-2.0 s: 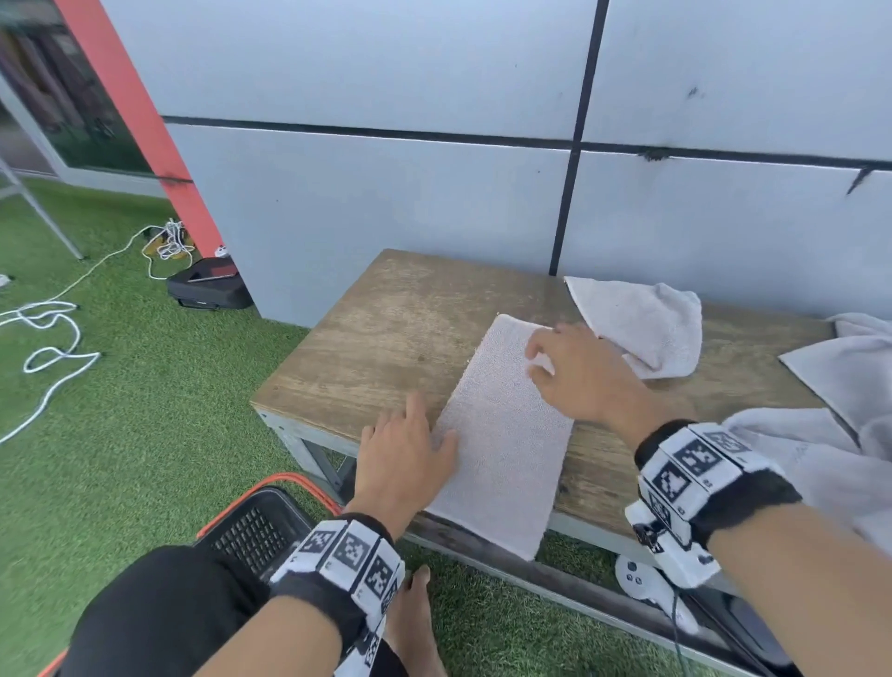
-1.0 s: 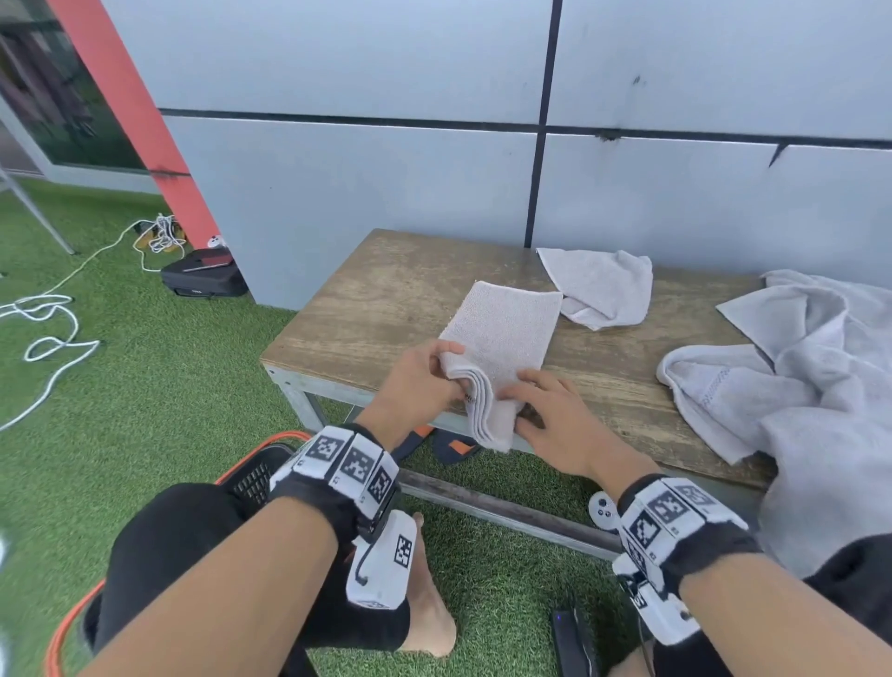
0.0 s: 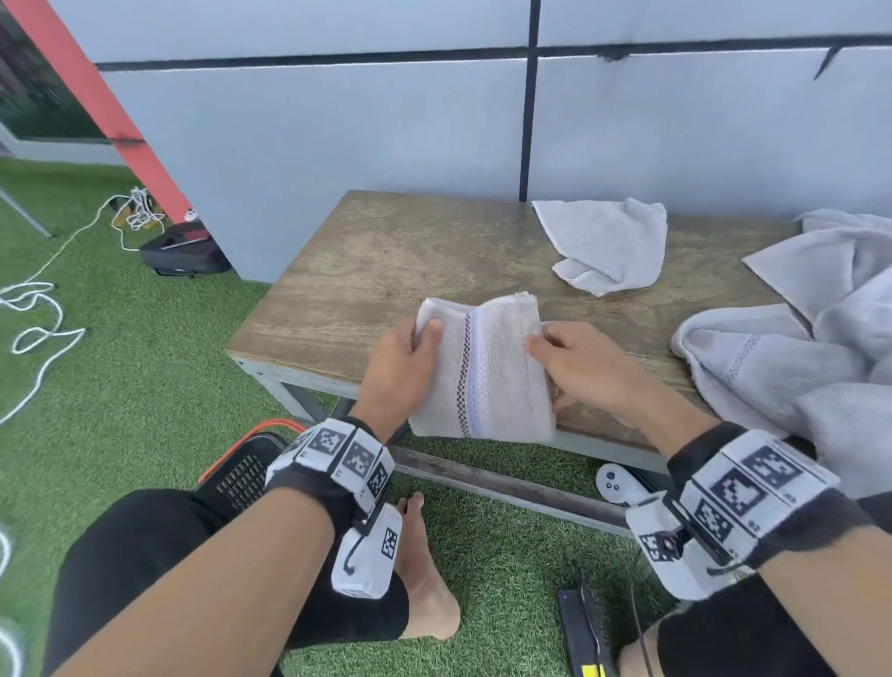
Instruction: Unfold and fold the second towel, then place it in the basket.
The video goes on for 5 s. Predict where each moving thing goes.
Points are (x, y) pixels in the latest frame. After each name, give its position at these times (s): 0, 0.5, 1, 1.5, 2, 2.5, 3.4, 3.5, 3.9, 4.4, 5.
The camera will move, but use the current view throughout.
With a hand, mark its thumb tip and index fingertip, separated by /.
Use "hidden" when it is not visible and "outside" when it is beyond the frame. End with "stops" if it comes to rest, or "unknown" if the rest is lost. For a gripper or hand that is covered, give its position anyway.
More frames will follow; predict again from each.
white towel with checkered stripe: (482, 368) (493, 377) (489, 375) (494, 379) (499, 355) (498, 359) (139, 293) (119, 333) (214, 487) (262, 526) (272, 526)
left hand: (437, 321)/(426, 353) (446, 316)/(436, 349) (447, 305)/(432, 320) (491, 353)/(485, 314) (498, 345)/(484, 314) (478, 352)/(430, 327) (89, 303)/(72, 270) (62, 346)/(47, 317) (188, 506)/(153, 499) (254, 551)/(262, 539) (256, 548)/(259, 537)
right hand: (528, 337)/(532, 365) (545, 337)/(558, 375) (547, 331)/(557, 373) (506, 358)/(501, 327) (517, 351)/(527, 337) (518, 361)/(561, 320) (199, 296)/(210, 281) (170, 320)/(173, 304) (230, 466)/(233, 456) (282, 494)/(255, 485) (301, 513)/(291, 507)

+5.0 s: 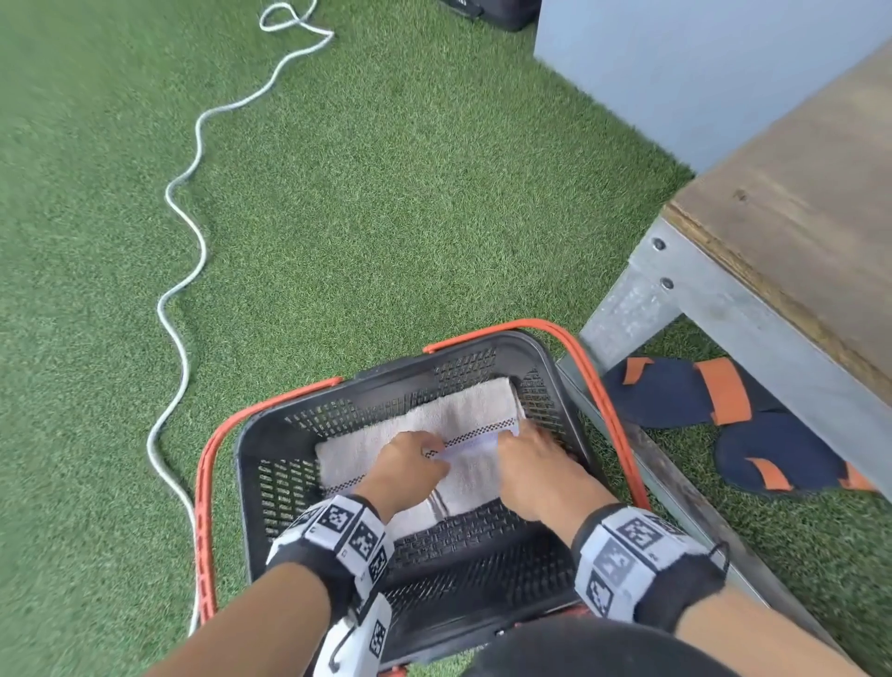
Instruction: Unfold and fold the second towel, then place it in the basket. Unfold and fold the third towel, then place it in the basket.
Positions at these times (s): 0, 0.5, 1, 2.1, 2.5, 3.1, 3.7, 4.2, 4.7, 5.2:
left hand: (440, 460)/(442, 440) (449, 452)/(447, 424) (513, 390)/(520, 377) unknown
right hand: (523, 475)/(503, 445) (500, 476)/(497, 448) (663, 395)/(638, 393) unknown

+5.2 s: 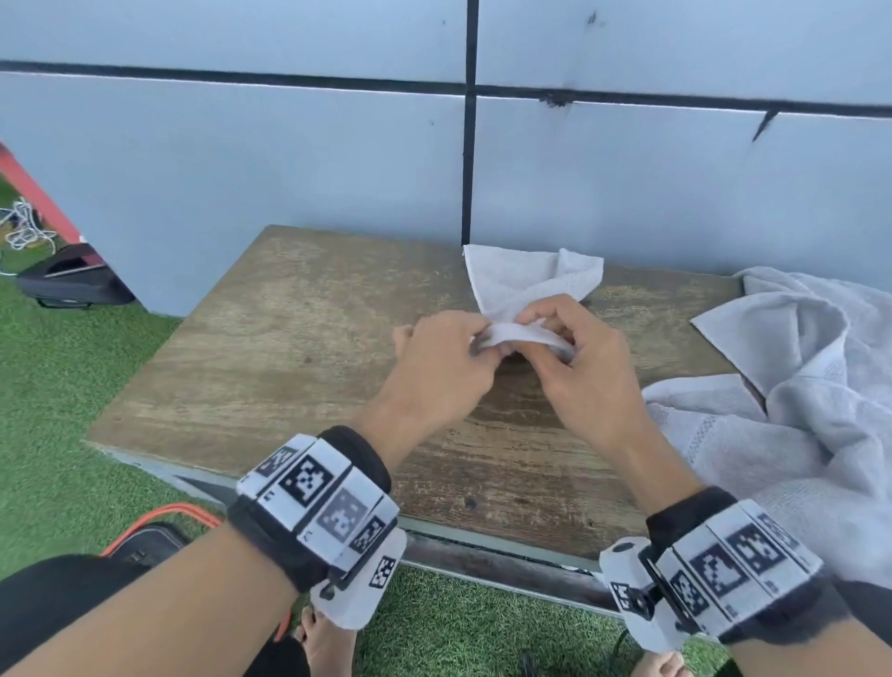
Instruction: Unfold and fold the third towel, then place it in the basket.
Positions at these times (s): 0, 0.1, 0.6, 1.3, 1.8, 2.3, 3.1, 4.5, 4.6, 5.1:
white towel with checkered stripe: (530, 290) (528, 291) (480, 321) (441, 368) (473, 357) (468, 352) (457, 366) (438, 387) (436, 384) (414, 409)
left hand: (507, 341)/(497, 359) (490, 330)/(499, 346) (438, 344)/(422, 353) (457, 428)/(426, 396) (428, 336)/(409, 351) (429, 338)/(417, 350) (456, 357)/(447, 321) (447, 319)/(450, 325) (430, 305)/(433, 319) (340, 353)/(331, 366)
right hand: (520, 337)/(515, 328) (520, 347)/(521, 341) (517, 379)/(503, 380) (494, 400)/(475, 389) (523, 370)/(516, 354) (479, 379)/(490, 372) (519, 351)/(526, 369) (511, 350)/(522, 367) (524, 345)/(540, 369) (593, 377)/(612, 408)

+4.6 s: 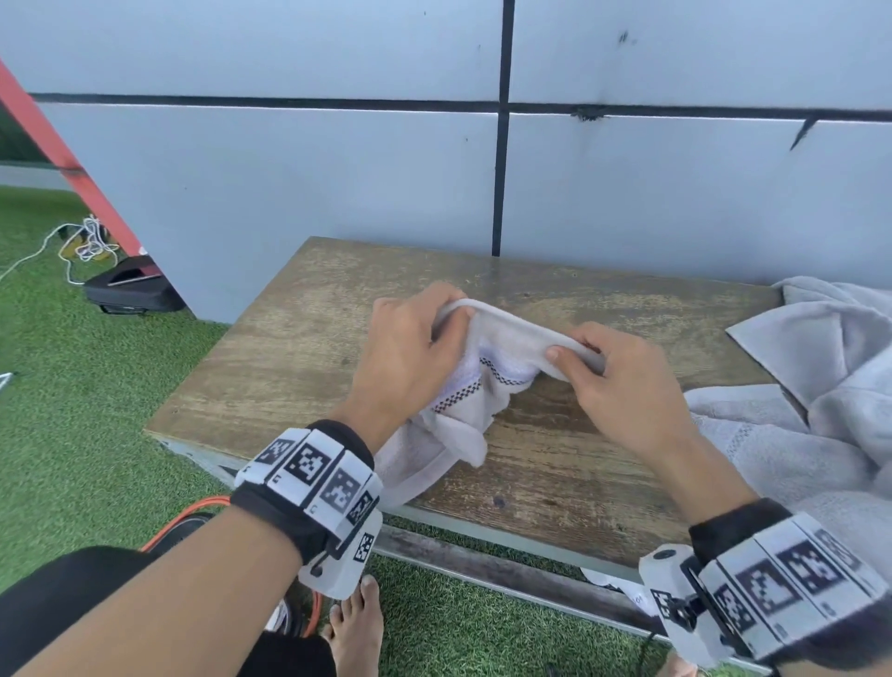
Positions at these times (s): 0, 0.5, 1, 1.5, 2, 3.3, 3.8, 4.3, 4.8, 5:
white towel with checkered stripe: (467, 384) (446, 407) (446, 435) (436, 479) (543, 170) (560, 213) (553, 279) (587, 381) (545, 454) (534, 430)
left hand: (463, 308)/(466, 321) (379, 351)/(371, 363) (326, 362)/(304, 390) (379, 469)/(355, 481) (462, 131)/(464, 138) (432, 186)/(444, 194) (397, 254)/(378, 273) (417, 304)/(377, 344) (398, 385)/(395, 406) (398, 320)/(392, 347)
right hand: (553, 348)/(569, 372) (623, 381)/(642, 411) (587, 338)/(588, 371) (459, 436)/(494, 459) (626, 116)/(624, 140) (699, 202)/(696, 221) (727, 295)/(733, 321) (832, 387)/(818, 412) (756, 433)/(744, 461) (725, 361)/(727, 390)

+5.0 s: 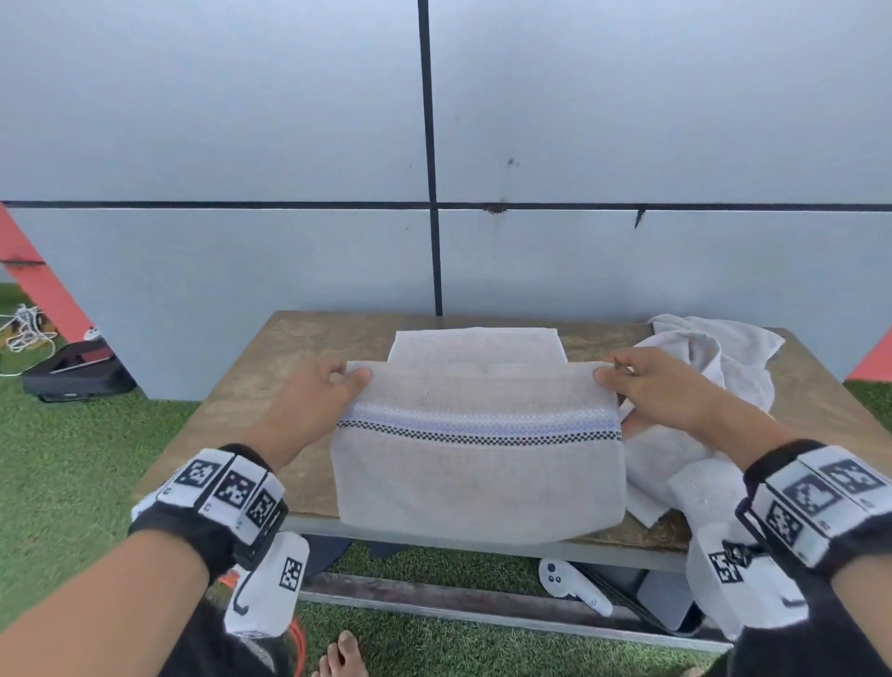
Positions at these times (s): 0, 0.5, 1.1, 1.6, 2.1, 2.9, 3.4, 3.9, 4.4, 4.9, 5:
white towel with checkered stripe: (478, 440) (482, 411) (479, 424) (458, 436) (483, 437) (475, 432) (486, 420) (481, 425) stops
left hand: (368, 368)/(364, 390) (399, 317)/(388, 325) (405, 354)/(402, 354) (427, 382)/(428, 365) (505, 391)/(501, 391) (492, 368)/(493, 368) (494, 373)/(490, 371) (495, 360)/(491, 358) (501, 363)/(495, 355) (506, 370)/(501, 373) (508, 373)/(502, 377)
right hand: (598, 374)/(602, 393) (567, 314)/(576, 323) (532, 356)/(535, 360) (506, 400)/(503, 399) (509, 395)/(517, 362) (505, 370)/(503, 365) (563, 328)/(560, 322) (512, 361)/(505, 358) (513, 363)/(508, 355) (503, 368)/(503, 368) (503, 369)/(504, 371)

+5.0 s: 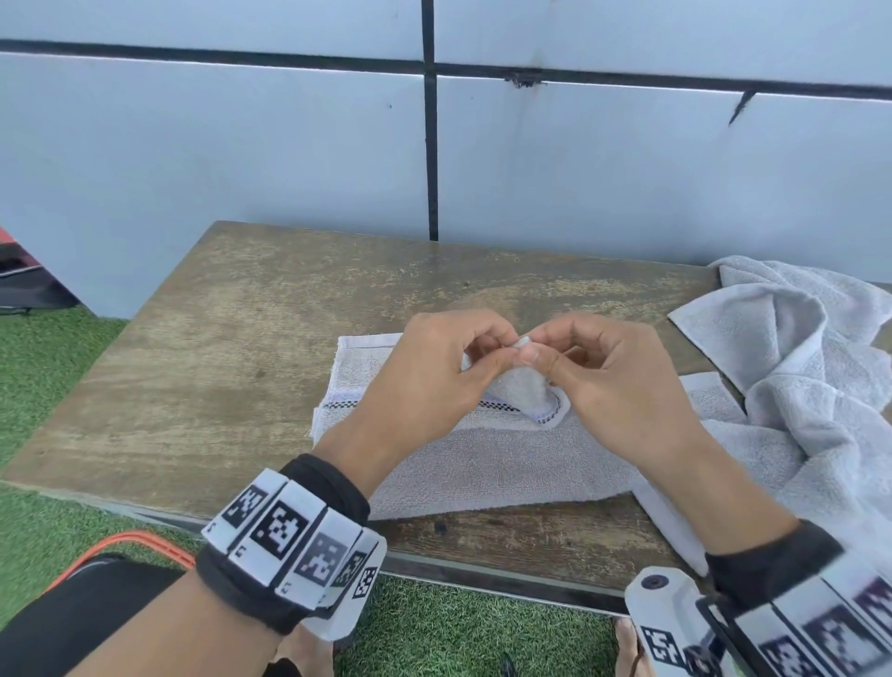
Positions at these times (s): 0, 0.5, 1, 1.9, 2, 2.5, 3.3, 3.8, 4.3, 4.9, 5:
white towel with checkered stripe: (485, 438) (493, 440) (510, 460) (506, 442) (505, 438) (486, 446) (482, 476) (487, 476) (482, 501) (493, 492) (491, 492)
left hand: (526, 351)/(516, 355) (532, 357)/(517, 360) (568, 379)/(539, 365) (346, 378)/(343, 380) (318, 365)/(316, 366) (232, 365)/(219, 375) (339, 442)/(343, 444) (327, 414)/(327, 430) (326, 565)/(311, 573) (333, 602)/(342, 534) (319, 569)/(332, 536)
right hand: (519, 347)/(521, 349) (535, 340)/(531, 343) (558, 344)/(560, 350) (636, 281)/(637, 296) (637, 267)/(645, 284) (636, 261)/(649, 275) (573, 408)/(593, 424) (594, 404)/(616, 421) (607, 454)/(624, 461) (619, 443)/(634, 448) (622, 437)/(638, 444)

